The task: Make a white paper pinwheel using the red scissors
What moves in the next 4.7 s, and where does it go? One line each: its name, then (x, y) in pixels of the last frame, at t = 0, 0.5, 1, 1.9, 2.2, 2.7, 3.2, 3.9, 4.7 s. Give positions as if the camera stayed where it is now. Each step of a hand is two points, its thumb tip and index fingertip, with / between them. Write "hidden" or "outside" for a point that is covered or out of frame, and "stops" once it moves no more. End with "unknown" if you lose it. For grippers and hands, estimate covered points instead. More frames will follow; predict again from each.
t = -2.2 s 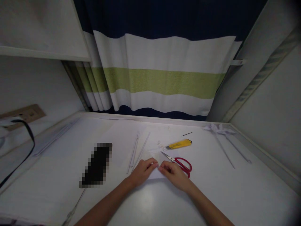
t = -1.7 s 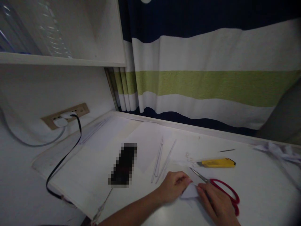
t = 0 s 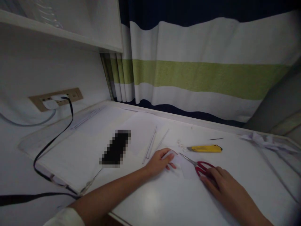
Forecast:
red-handled scissors: (198, 165) (198, 167) (207, 162) (199, 173) (202, 187) (194, 193) stops
creased white paper square: (175, 161) (178, 166) (177, 167) (179, 181) (168, 170) (168, 173) (168, 175) (169, 176) (169, 177)
left hand: (175, 156)/(177, 158) (179, 165)/(174, 160) (182, 170)/(175, 167) (185, 175)/(186, 191) (174, 162)/(178, 174) (175, 164)/(176, 181) (175, 166)/(176, 185) (176, 167)/(175, 186) (176, 167)/(174, 186)
right hand: (203, 177)/(204, 173) (202, 172)/(202, 168) (200, 170)/(198, 163) (189, 178)/(190, 176) (199, 189)/(188, 186) (192, 195)/(185, 202) (191, 195)/(183, 204) (192, 196)/(187, 207) (192, 195)/(191, 209)

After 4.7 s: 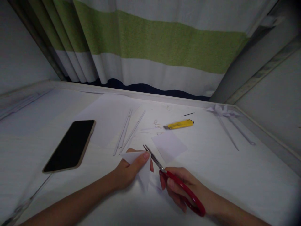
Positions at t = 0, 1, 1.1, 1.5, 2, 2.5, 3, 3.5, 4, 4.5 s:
red-handled scissors: (169, 175) (165, 152) (164, 154) (161, 157) (160, 158) (165, 172) stops
creased white paper square: (142, 165) (140, 158) (140, 157) (141, 158) (145, 158) (148, 164) (149, 162) (155, 155) (153, 157) (152, 163)
left hand: (149, 151)/(149, 172) (147, 149)/(151, 154) (148, 148)/(151, 155) (149, 149)/(152, 153) (143, 154)/(155, 155) (159, 171)/(159, 162) (156, 174)/(159, 162) (160, 160)/(158, 149) (156, 154)/(156, 155) (155, 151)/(153, 159)
right hand: (167, 180)/(166, 191) (168, 162)/(166, 150) (168, 162)/(166, 151) (165, 163)/(163, 154) (163, 164)/(162, 154) (155, 181)/(155, 158) (155, 184)/(155, 156) (165, 160)/(166, 147) (165, 164)/(165, 147) (176, 168)/(165, 162)

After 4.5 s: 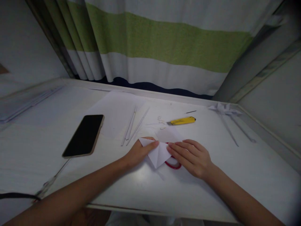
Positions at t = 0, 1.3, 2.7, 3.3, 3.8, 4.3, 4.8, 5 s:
red-handled scissors: (168, 158) (168, 158) (168, 158) (165, 152) (180, 135) (176, 149) (176, 159) (176, 158)
creased white paper square: (157, 152) (162, 146) (159, 136) (154, 131) (150, 126) (141, 124) stops
left hand: (159, 142)/(158, 149) (161, 141)/(162, 146) (165, 147)/(165, 155) (155, 136)/(158, 148) (158, 138)/(157, 145) (150, 133)/(156, 149) stops
right hand: (178, 157)/(169, 152) (172, 149)/(168, 145) (170, 150)/(173, 157) (169, 156)/(172, 151) (177, 144)/(175, 140) (174, 153)/(171, 155) (178, 162)/(175, 173) (175, 161)/(174, 173)

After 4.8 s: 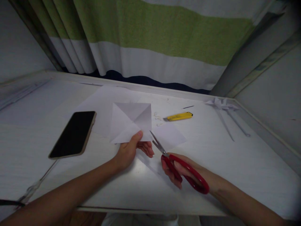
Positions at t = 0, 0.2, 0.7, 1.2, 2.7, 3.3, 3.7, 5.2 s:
left hand: (142, 131)/(151, 147) (143, 131)/(152, 148) (145, 131)/(151, 148) (145, 131)/(151, 148) (145, 132)/(152, 151) (145, 131)/(150, 151) (147, 135)/(151, 148) (147, 136)/(150, 149)

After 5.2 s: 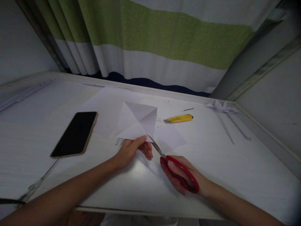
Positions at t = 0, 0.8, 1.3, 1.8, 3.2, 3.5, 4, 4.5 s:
left hand: (148, 137)/(151, 150) (146, 135)/(151, 150) (147, 136)/(152, 152) (149, 138)/(152, 157) (150, 139)/(152, 158) (151, 140)/(153, 161) stops
right hand: (169, 162)/(169, 175) (164, 164)/(168, 176) (165, 165)/(166, 174) (166, 165)/(167, 174) (164, 165)/(167, 176) (165, 166)/(165, 175) (164, 167)/(162, 176) (163, 166)/(165, 174)

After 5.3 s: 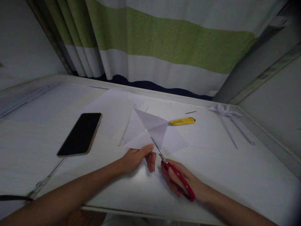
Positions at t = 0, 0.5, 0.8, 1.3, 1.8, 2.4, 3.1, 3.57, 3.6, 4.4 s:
red-handled scissors: (168, 166) (168, 165) (168, 165) (169, 166) (169, 166) (169, 166) (169, 166) (169, 166) (169, 167) (190, 139)
left hand: (155, 143)/(155, 170) (156, 144)/(154, 168) (156, 144)/(154, 171) (156, 147)/(154, 173) (156, 147)/(153, 174) (156, 148)/(153, 175) (157, 150)/(153, 176) (157, 149)/(153, 176) (157, 149)/(153, 176) (149, 145)/(138, 156)
right hand: (166, 169)/(166, 178) (166, 168)/(165, 177) (167, 170)/(167, 176) (167, 169)/(166, 177) (167, 171)/(166, 177) (168, 172)/(167, 178) (168, 172)/(167, 178) (168, 171)/(167, 179) (168, 171)/(167, 179) (178, 144)/(182, 147)

